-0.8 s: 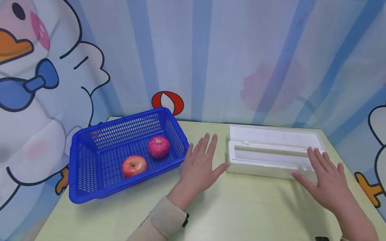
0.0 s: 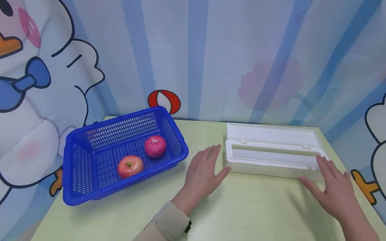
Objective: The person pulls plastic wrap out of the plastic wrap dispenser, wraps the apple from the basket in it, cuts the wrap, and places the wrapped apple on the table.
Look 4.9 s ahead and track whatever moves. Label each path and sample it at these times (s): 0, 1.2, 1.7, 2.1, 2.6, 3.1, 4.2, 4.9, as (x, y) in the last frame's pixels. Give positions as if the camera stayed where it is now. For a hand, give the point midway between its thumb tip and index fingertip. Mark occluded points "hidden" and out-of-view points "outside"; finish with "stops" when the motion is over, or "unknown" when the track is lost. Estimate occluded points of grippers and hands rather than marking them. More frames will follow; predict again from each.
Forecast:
clear plastic wrap sheet: hidden (277, 168) (277, 168) (277, 169) (277, 170) (277, 171) (282, 158) (284, 150)
left hand: (222, 153) (231, 170) (232, 169) (236, 168) (237, 166) (237, 167) (242, 147) (242, 134)
right hand: (300, 161) (314, 175) (314, 174) (314, 172) (314, 172) (313, 172) (321, 156) (322, 141)

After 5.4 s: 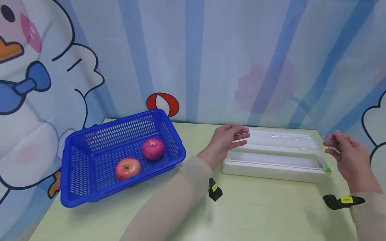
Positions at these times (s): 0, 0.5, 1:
clear plastic wrap sheet: (282, 146) (284, 141) (288, 133)
left hand: (239, 127) (241, 118) (243, 108)
right hand: (321, 133) (326, 124) (338, 114)

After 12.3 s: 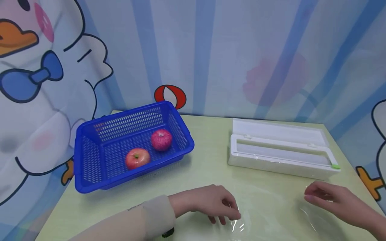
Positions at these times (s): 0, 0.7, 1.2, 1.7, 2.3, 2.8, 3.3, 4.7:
red-yellow apple: (138, 159) (138, 159) (138, 159) (138, 159) (138, 159) (138, 159) (139, 158) (145, 129)
left hand: (233, 210) (215, 186) (192, 172) (165, 143) (149, 142) (143, 152) (144, 155) (149, 131)
right hand: (294, 191) (271, 189) (260, 194) (255, 196) (248, 192) (247, 189) (247, 189) (250, 183)

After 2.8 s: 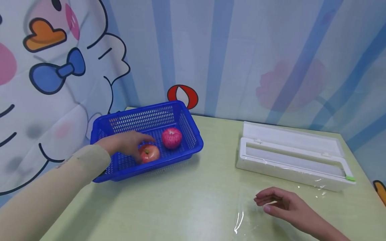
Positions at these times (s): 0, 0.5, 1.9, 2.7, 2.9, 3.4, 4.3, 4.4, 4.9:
red-yellow apple: (149, 154) (149, 154) (157, 125) (225, 158) (236, 164) (247, 174) (256, 179) (255, 179) (253, 176)
left hand: (153, 149) (153, 151) (160, 129) (221, 157) (230, 163) (240, 171) (249, 175) (250, 174) (248, 167)
right hand: (254, 195) (255, 194) (258, 189) (259, 182) (258, 179) (253, 171) (252, 168) stops

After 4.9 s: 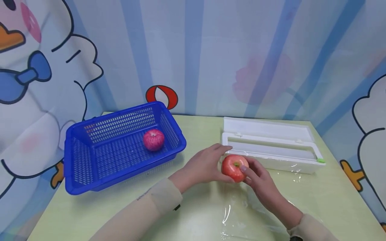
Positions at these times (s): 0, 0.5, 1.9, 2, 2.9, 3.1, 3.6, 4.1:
red-yellow apple: (235, 168) (237, 167) (238, 170) (241, 172) (271, 187) (272, 190) (271, 193) (272, 194)
left hand: (230, 160) (227, 159) (232, 165) (235, 167) (262, 183) (263, 186) stops
right hand: (236, 159) (237, 157) (237, 165) (239, 167) (268, 181) (268, 183) (268, 186) (268, 187)

